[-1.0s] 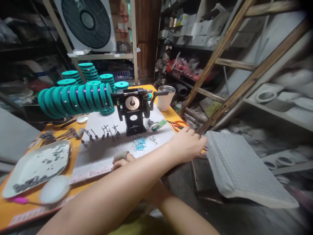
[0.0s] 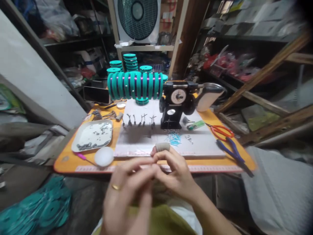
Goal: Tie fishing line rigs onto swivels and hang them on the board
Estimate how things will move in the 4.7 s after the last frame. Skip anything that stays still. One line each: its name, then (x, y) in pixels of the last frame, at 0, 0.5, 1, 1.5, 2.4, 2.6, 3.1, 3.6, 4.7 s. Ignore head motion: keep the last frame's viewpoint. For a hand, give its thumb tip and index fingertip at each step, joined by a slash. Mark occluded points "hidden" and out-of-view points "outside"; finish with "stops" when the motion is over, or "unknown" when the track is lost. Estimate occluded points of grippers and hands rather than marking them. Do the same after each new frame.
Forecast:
pink-handled hook tool: (82, 157) (82, 157) (82, 157) (82, 157) (82, 157) (82, 157) (82, 157) (74, 159) (66, 147)
small metal swivel on fishing line: hidden (136, 167) (141, 166) (144, 168) (122, 185) (120, 186) (118, 184) (129, 177) (129, 173)
dark sinker on fishing line: (150, 135) (137, 136) (139, 136) (143, 136) (136, 139) (133, 140) (134, 139) (135, 139) (137, 137)
right hand: (154, 165)/(153, 165) (144, 169)/(141, 169) (147, 171)/(144, 172) (150, 171)/(146, 172) (130, 186)/(125, 188) (129, 186)/(125, 189) (127, 181)/(121, 186) (132, 177)/(130, 177) (133, 174)/(131, 174)

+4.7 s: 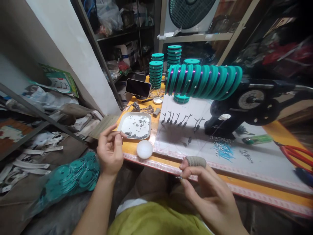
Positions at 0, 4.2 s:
blue-handled pliers: (305, 176) (216, 208)
dark sinker on fishing line: (190, 140) (203, 150)
left hand: (121, 135)/(115, 127) (208, 234)/outside
right hand: (183, 179)/(183, 179) outside/(198, 196)

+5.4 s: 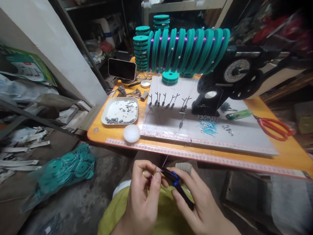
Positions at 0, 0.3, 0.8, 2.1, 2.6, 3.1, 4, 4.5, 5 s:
blue-handled pliers: (177, 184) (179, 190) (176, 187) (288, 150) stops
red-handled cutters: (274, 127) (274, 127) (274, 127) (274, 127) (274, 127) (274, 127) (274, 127) (269, 123) (264, 167)
pink-handled hook tool: (151, 178) hidden hidden hidden hidden hidden (167, 178) (165, 190) (163, 201)
small metal swivel on fishing line: (158, 171) (163, 175) hidden hidden hidden (170, 155) (154, 184) (160, 178) (165, 173)
dark sinker on fishing line: (181, 124) (181, 124) (181, 124) (181, 124) (180, 139) (180, 138) (180, 135) (179, 129) (178, 125)
left hand: (158, 172)/(153, 170) (150, 179)/(158, 189) (145, 176)/(156, 199) unknown
right hand: (175, 189)/(169, 172) (171, 202)/(171, 200) (176, 199)/(173, 196) (165, 176)/(151, 143) (174, 168)/(157, 140) (194, 156)/(169, 141) (217, 130)/(171, 123) (278, 124)/(274, 119) (259, 166)/(268, 136)

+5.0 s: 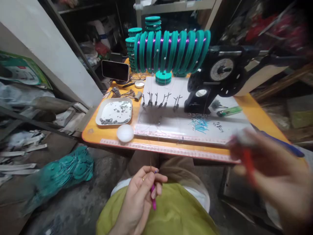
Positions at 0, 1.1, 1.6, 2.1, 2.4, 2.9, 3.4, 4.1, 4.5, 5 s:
red-handled cutters: (248, 161) (178, 202) (222, 163) (265, 123) stops
pink-handled hook tool: (154, 196) (152, 186) (151, 195) (141, 181) (137, 175) hidden hidden hidden (106, 128) (106, 128)
small metal swivel on fishing line: (156, 170) (157, 171) (154, 168) (159, 171) (153, 168) (145, 165) (166, 159) (171, 151) (175, 144) (177, 143)
dark sinker on fishing line: (159, 122) (159, 122) (159, 122) (163, 125) (166, 128) (167, 122) hidden hidden (181, 135) (175, 134)
left hand: (156, 171)/(155, 172) (155, 171)/(155, 169) (151, 165)/(153, 171) (158, 169)/(158, 171) (142, 172)/(147, 176) (138, 166)/(137, 177) (155, 167)/(163, 165) (106, 130)/(112, 130) (107, 139)/(109, 135) (180, 176)/(187, 187)
right hand: (241, 159)/(248, 131) (171, 196)/(164, 178) unknown

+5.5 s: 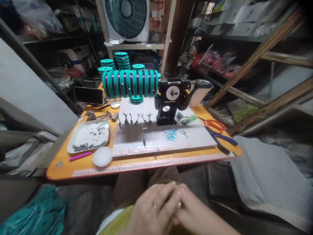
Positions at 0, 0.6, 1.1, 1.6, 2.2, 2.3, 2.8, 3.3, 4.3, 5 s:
tiny blue sleeve: hidden hidden (176, 165) (167, 177) (159, 180) (158, 180) (162, 178) (158, 179) (159, 177) hidden
left hand: (171, 213)/(178, 199) (150, 184)/(156, 182) (165, 172)/(165, 164) (161, 177)/(163, 182) (157, 183)/(159, 180) (156, 182)/(158, 184) (157, 181)/(159, 181) (154, 182)/(156, 182) (157, 185)/(160, 182) (191, 183)/(201, 182)

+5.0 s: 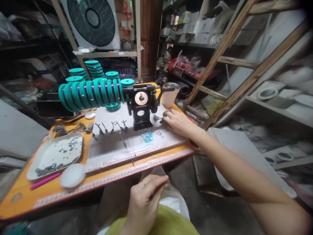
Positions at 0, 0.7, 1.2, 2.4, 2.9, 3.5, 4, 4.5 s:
green lighter: (163, 121) (174, 179) (172, 179) (164, 127) stops
tiny blue sleeve: hidden hidden hidden hidden hidden (113, 190) (119, 184) (121, 185)
left hand: (163, 184)/(170, 181) (166, 173)/(168, 173) (164, 172)/(168, 174) (126, 186)/(119, 191) (116, 188)/(116, 189) (123, 186)/(124, 187) (117, 185)/(118, 187) (119, 190)/(120, 189)
right hand: (166, 123)/(165, 125) (173, 163)/(172, 181) (170, 165)/(170, 182) (130, 188)/(124, 182) (124, 185)/(112, 179) (114, 185)/(112, 185) (120, 182)/(120, 181) (121, 182)/(123, 183)

